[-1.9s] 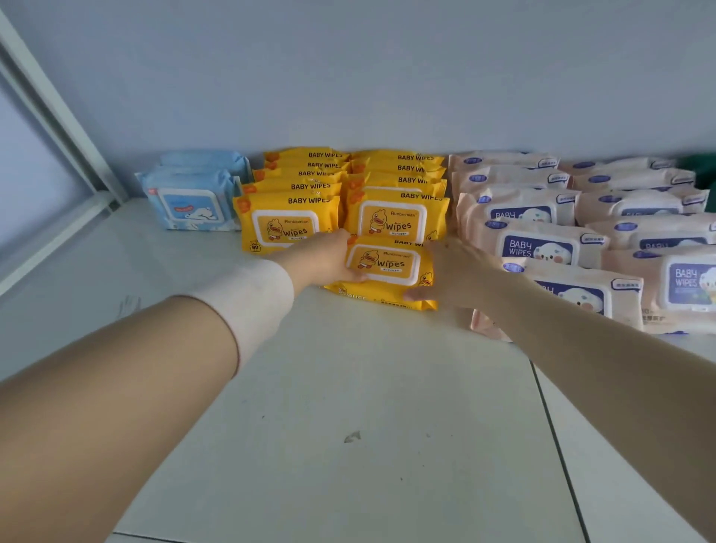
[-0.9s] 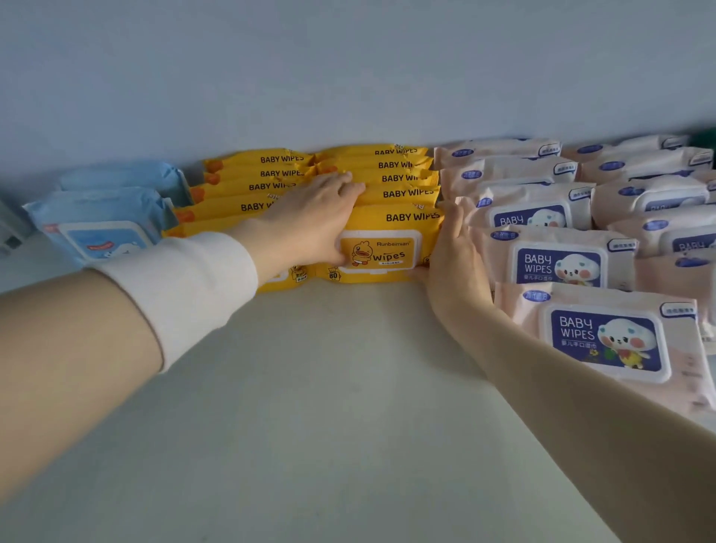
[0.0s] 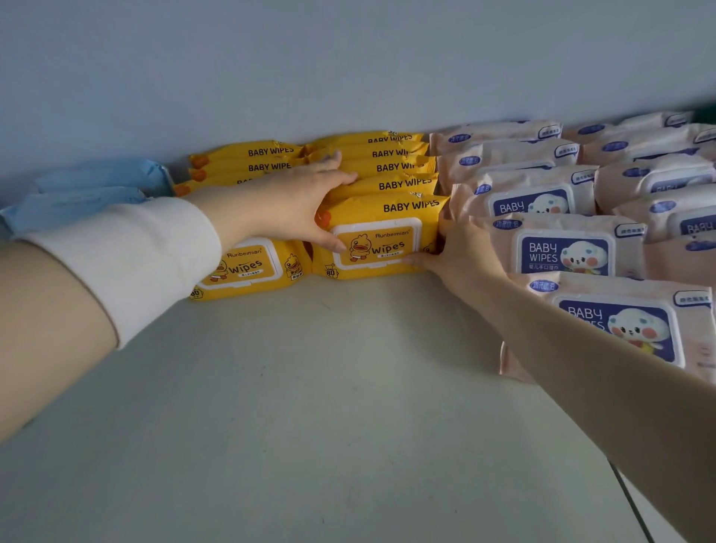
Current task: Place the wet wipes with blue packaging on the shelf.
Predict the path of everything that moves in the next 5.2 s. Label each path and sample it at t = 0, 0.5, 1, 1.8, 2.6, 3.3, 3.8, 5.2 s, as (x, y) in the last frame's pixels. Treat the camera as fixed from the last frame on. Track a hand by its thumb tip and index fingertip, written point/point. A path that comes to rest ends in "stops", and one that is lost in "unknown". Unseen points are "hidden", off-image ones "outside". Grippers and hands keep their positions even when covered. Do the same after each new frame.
yellow baby wipes pack: (377, 238) (377, 241) (402, 241) (455, 241) stops
pink baby wipes pack: (615, 327) (615, 327) (615, 327) (573, 285) (553, 251) (554, 231) (556, 231) (568, 241)
left hand: (346, 251)/(359, 166) (345, 245)/(354, 164) (504, 332)/(488, 271) (540, 310)/(483, 209) (514, 269)/(504, 169) (515, 258)/(495, 141) (511, 261)/(507, 143) (490, 260)/(495, 162)
right hand: (400, 253)/(419, 222) (408, 242)/(435, 210) outside/(715, 205) (599, 318)/(602, 220) (583, 269)/(602, 183) (557, 239)/(624, 154) (558, 235)/(606, 180) (563, 245)/(614, 202)

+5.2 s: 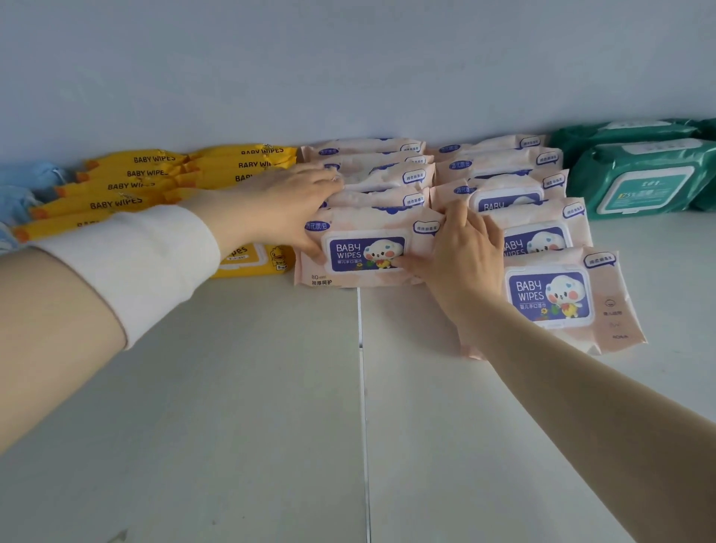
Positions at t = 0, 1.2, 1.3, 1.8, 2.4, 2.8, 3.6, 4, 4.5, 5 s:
pink baby wipes pack: (366, 249) (412, 241) stops
pink baby wipes pack: (548, 300) (548, 300) (548, 300) (534, 289) (535, 274) (535, 275) (555, 274) (540, 265) (529, 245) (522, 241)
left hand: (326, 264)/(342, 175) (451, 313)/(424, 252) (473, 332)/(443, 269) (526, 326)/(470, 241) (510, 311)/(507, 212) (505, 309)/(502, 209) (521, 305)/(484, 241) (515, 289)/(485, 231) (491, 265)/(486, 193) (474, 256)/(484, 169)
right hand: (393, 253)/(441, 215) (622, 258)/(614, 210) (638, 282)/(628, 217) (562, 300)/(585, 252) (554, 292)/(584, 211) (566, 297)/(605, 237) (572, 287)/(626, 226) (557, 264)/(580, 227) (540, 260)/(575, 216) (534, 266)/(570, 207)

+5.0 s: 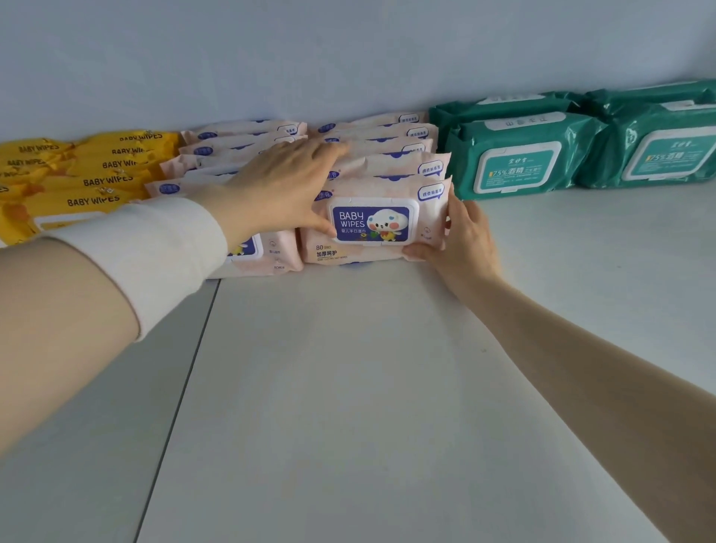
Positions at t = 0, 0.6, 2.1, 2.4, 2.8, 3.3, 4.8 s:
pink baby wipes pack: (374, 222) (371, 218) (412, 230) stops
left hand: (332, 237)/(340, 149) (334, 231)/(337, 154) (507, 240)/(488, 207) (490, 188)/(498, 102) (477, 167)/(460, 105) (481, 170)/(461, 109) (631, 154)/(606, 98)
right hand: (401, 247)/(442, 187) (405, 227)/(427, 214) (622, 247)/(629, 208) (582, 182)/(630, 94) (546, 162)/(576, 106) (546, 160)/(570, 107) (684, 155)/(714, 140)

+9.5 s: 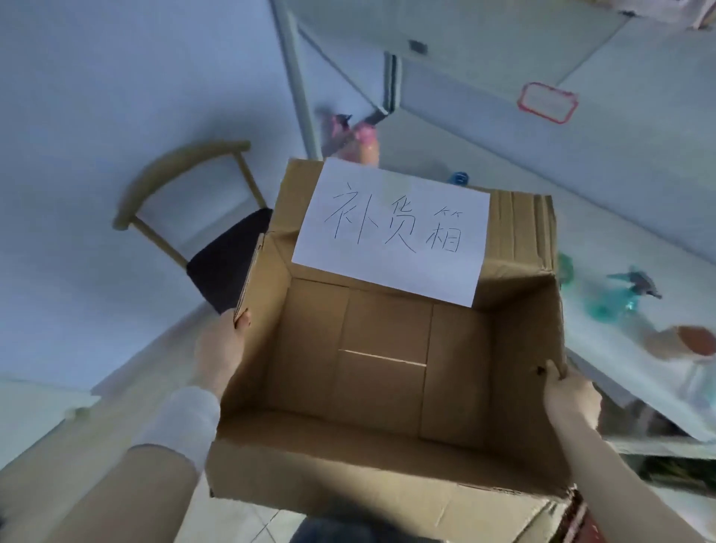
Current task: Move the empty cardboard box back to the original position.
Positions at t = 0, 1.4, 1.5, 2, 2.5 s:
cardboard box with paper label: (386, 358) (244, 244) (243, 245) (246, 248) (247, 249)
left hand: (244, 310)/(242, 319) (148, 283)/(153, 294) (149, 284)/(155, 294) (148, 281)/(155, 290) (151, 286)/(158, 295)
right hand: (552, 361)/(552, 371) (298, 175)/(307, 182) (298, 179)/(307, 186) (297, 179)/(303, 187) (301, 182)/(309, 190)

